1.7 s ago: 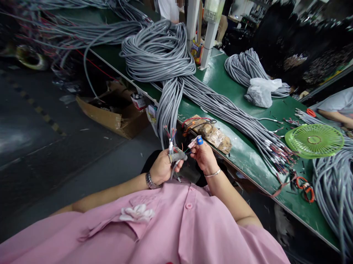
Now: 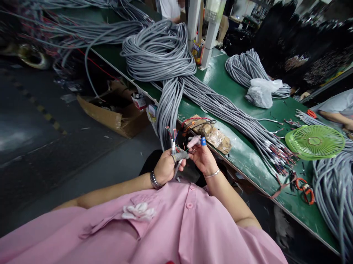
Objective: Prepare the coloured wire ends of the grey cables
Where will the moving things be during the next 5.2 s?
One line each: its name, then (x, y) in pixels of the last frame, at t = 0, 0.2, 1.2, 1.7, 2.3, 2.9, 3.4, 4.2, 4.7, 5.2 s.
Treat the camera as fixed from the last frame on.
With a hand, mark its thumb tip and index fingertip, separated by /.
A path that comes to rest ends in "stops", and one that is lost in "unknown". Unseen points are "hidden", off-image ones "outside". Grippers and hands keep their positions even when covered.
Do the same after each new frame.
bunch of grey cables with coloured wire ends: (173, 149) (173, 154) (175, 156) (170, 153) (167, 150) (174, 147) (173, 151) (173, 149) (170, 154) (170, 153)
left hand: (187, 153)/(185, 156) (185, 158)/(183, 161) (186, 163)/(183, 168) (181, 158)/(180, 161) (179, 155)/(179, 158) (187, 152)/(186, 156) (186, 156)/(185, 159) (186, 154)/(185, 157) (182, 158)/(179, 161) (181, 157)/(180, 161)
right hand: (202, 137)/(192, 142) (196, 150)/(190, 152) (186, 159)/(188, 158) (185, 155)/(187, 157) (196, 149)/(192, 152) (201, 136)/(191, 140) (203, 137)/(192, 141) (201, 135)/(193, 138) (187, 157)/(187, 156) (184, 154)/(185, 157)

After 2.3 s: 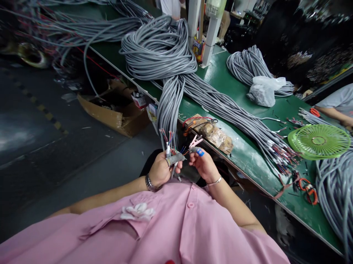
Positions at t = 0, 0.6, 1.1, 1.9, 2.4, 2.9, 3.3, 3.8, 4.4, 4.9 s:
bunch of grey cables with coloured wire ends: (168, 150) (176, 147) (174, 151) (174, 149) (171, 154) (171, 154) (169, 151) (172, 148) (174, 150) (171, 151)
left hand: (181, 156)/(180, 158) (188, 152)/(187, 156) (187, 157)/(186, 160) (187, 154)/(186, 157) (183, 158)/(181, 162) (183, 158)/(181, 162) (183, 156)/(183, 159) (185, 152)/(186, 157) (187, 153)/(186, 157) (185, 156)/(184, 159)
right hand: (198, 149)/(193, 152) (203, 136)/(192, 140) (204, 136)/(193, 141) (202, 134)/(194, 138) (188, 157)/(188, 156) (186, 155)/(187, 157) (203, 142)/(192, 146) (202, 137)/(192, 141) stops

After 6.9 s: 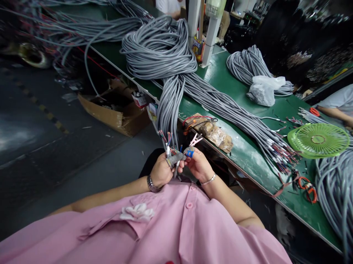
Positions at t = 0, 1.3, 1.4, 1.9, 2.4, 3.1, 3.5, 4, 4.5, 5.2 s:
left hand: (180, 155)/(181, 159) (184, 156)/(186, 157) (184, 156)/(186, 157) (185, 156)/(186, 159) (183, 155)/(181, 159) (183, 154)/(181, 155) (185, 158)/(186, 157) (180, 152)/(183, 150) (183, 149)/(186, 147) (178, 156)/(182, 154)
right hand: (186, 152)/(189, 156) (187, 154)/(190, 151) (188, 153)/(190, 151) (189, 150)/(192, 148) (190, 153)/(190, 152) (189, 151)/(190, 154) (189, 151)/(190, 155) (204, 142)/(193, 147) (202, 135)/(194, 137) (208, 136)/(196, 141)

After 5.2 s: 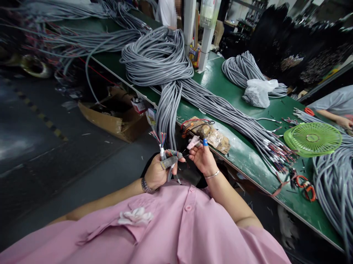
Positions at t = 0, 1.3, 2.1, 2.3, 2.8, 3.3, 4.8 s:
bunch of grey cables with coloured wire ends: (162, 153) (169, 157) (173, 149) (173, 149) (173, 154) (179, 163) (171, 162)
left hand: (177, 158)/(180, 156) (183, 160)/(180, 160) (186, 154)/(184, 154) (186, 154)/(185, 154) (186, 158)/(183, 158) (191, 169)/(192, 163) (185, 162)/(186, 169)
right hand: (205, 138)/(194, 143) (198, 157)/(195, 154) (200, 136)/(193, 140) (201, 137)/(194, 140) (206, 143)/(198, 148) (194, 161)/(191, 158) (187, 159)/(188, 159)

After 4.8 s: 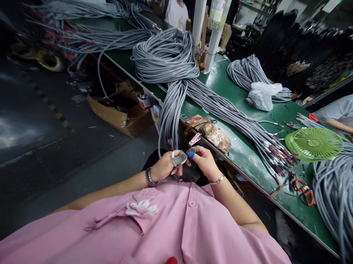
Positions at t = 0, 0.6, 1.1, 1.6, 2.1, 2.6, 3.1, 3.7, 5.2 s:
bunch of grey cables with coloured wire ends: (173, 155) (169, 151) (171, 153) (168, 153) (168, 151) (174, 146) (175, 147) (172, 147) (173, 148)
left hand: (186, 156)/(187, 163) (183, 153)/(181, 155) (184, 157)/(181, 161) (182, 155)/(180, 158) (181, 153)/(179, 157) (185, 150)/(184, 154) stops
right hand: (189, 153)/(190, 154) (187, 151)/(189, 153) (183, 150)/(186, 152) (185, 150)/(186, 152) (198, 145)/(191, 150) (199, 138)/(194, 143) (201, 134)/(192, 136) (200, 136)/(193, 139) (202, 133)/(194, 138)

